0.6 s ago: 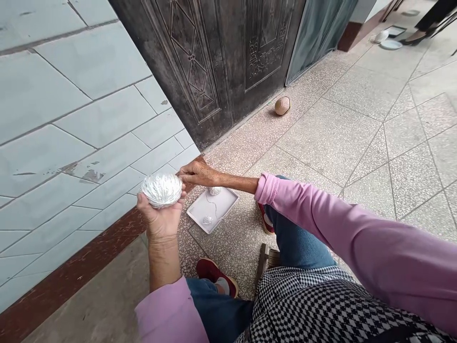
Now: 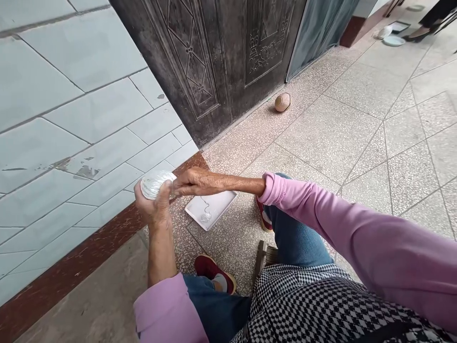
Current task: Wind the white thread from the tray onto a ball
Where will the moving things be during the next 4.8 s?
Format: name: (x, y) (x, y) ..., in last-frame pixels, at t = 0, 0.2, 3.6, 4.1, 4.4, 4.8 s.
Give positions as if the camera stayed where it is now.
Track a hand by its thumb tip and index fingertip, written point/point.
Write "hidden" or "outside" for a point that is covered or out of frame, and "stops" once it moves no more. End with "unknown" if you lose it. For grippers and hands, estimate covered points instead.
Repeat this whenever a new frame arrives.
left hand: (165, 180)/(148, 178) (178, 182)/(158, 176) (128, 183)/(156, 176) (146, 181)/(154, 178) (158, 179)/(157, 177) (151, 187)/(144, 185)
right hand: (173, 196)/(182, 199) (181, 188)/(186, 191) (168, 184)/(164, 177) (174, 181)/(172, 184) (186, 193)/(186, 200) (185, 190)/(187, 197)

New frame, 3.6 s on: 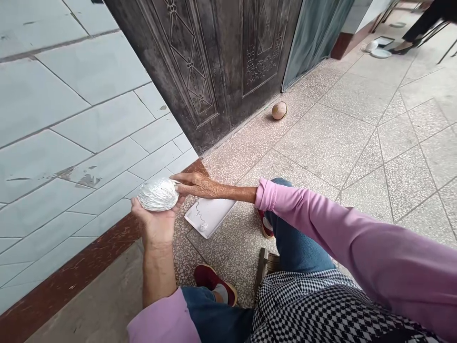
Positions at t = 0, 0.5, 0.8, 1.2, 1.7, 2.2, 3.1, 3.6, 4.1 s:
large white thread ball: (158, 194) (156, 192) (166, 189) (154, 192) (159, 193) (158, 195) (202, 200) (189, 195) (157, 193)
left hand: (131, 191)/(158, 183) (147, 188)/(155, 186) (159, 187)/(159, 184) (153, 194)/(145, 193) (151, 188)/(151, 187) (162, 190)/(145, 193) (206, 206)/(200, 187) (195, 198)/(185, 184) (150, 192)/(156, 187)
right hand: (169, 191)/(165, 184) (175, 188)/(173, 190) (186, 200)/(187, 207) (185, 197)/(188, 204) (193, 197)/(192, 203) (189, 208)/(189, 217) (180, 185)/(192, 181) (165, 180)/(186, 177) (176, 187)/(184, 191)

